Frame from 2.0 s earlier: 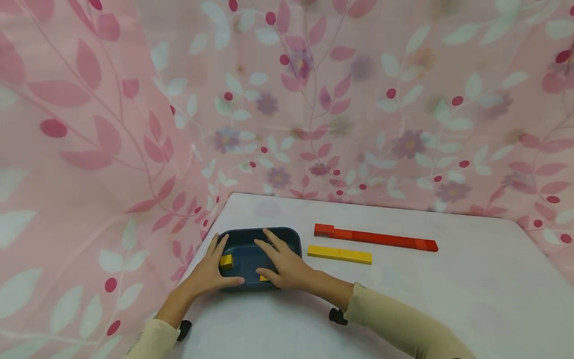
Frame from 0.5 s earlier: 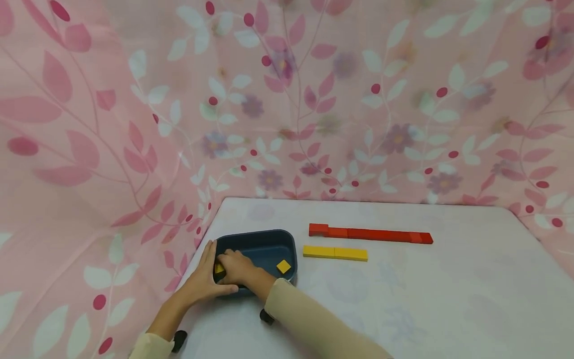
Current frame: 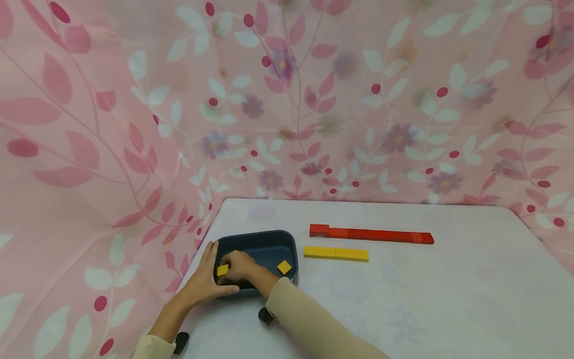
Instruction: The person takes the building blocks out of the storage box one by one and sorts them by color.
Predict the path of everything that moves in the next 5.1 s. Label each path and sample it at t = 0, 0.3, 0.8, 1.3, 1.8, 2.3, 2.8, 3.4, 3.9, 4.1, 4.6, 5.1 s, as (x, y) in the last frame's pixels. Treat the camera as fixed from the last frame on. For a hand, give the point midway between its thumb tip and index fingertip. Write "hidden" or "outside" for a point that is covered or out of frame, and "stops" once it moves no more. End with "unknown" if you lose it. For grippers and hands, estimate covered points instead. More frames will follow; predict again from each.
yellow cube block: (222, 271) (223, 270) (223, 257) (228, 260) (261, 260) (328, 256) (369, 252) (381, 253) (376, 252) stops
right hand: (216, 277) (216, 275) (214, 260) (217, 269) (252, 268) (317, 261) (361, 257) (375, 258) (372, 258) (371, 258) (369, 259) (367, 246)

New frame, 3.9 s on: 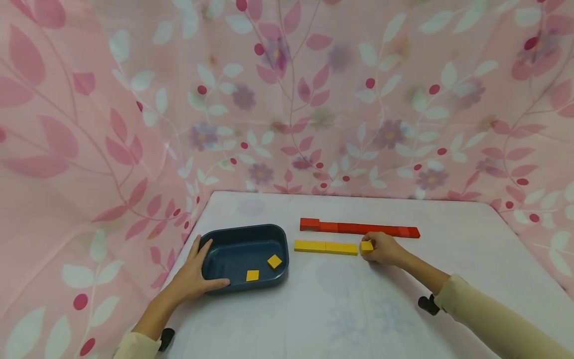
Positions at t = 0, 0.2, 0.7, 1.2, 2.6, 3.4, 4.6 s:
right hand: (362, 253) (361, 253) (359, 254) (357, 241) (288, 240) (249, 257) (238, 277)

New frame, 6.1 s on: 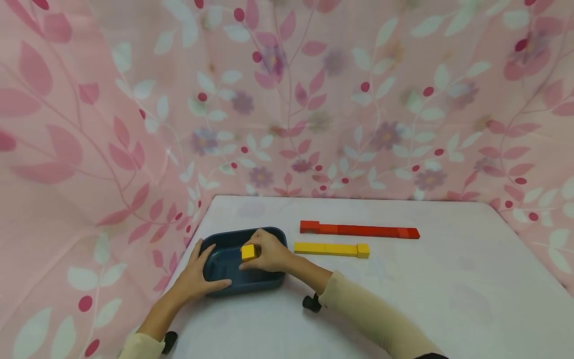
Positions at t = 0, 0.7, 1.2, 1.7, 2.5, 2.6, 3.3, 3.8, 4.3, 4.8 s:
yellow cube block: (248, 252) (282, 269) (329, 257) (373, 243) (376, 248) stops
right hand: (238, 262) (274, 277) (322, 264) (367, 250) (373, 254) (372, 254) (369, 253) (366, 233) (338, 228) (301, 236)

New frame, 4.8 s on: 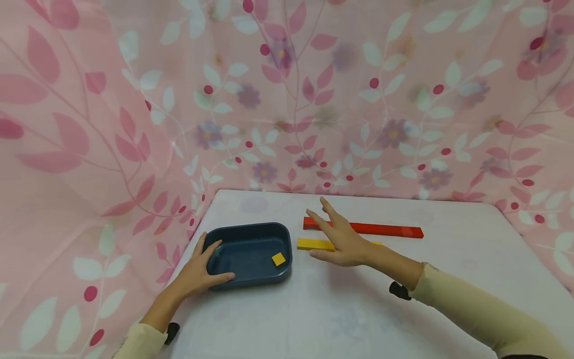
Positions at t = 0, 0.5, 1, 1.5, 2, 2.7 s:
yellow cube block: (279, 259) (279, 259) (279, 259) hidden hidden (260, 262)
right hand: (306, 232) (288, 235) (267, 255) (257, 271) (266, 267) (253, 267)

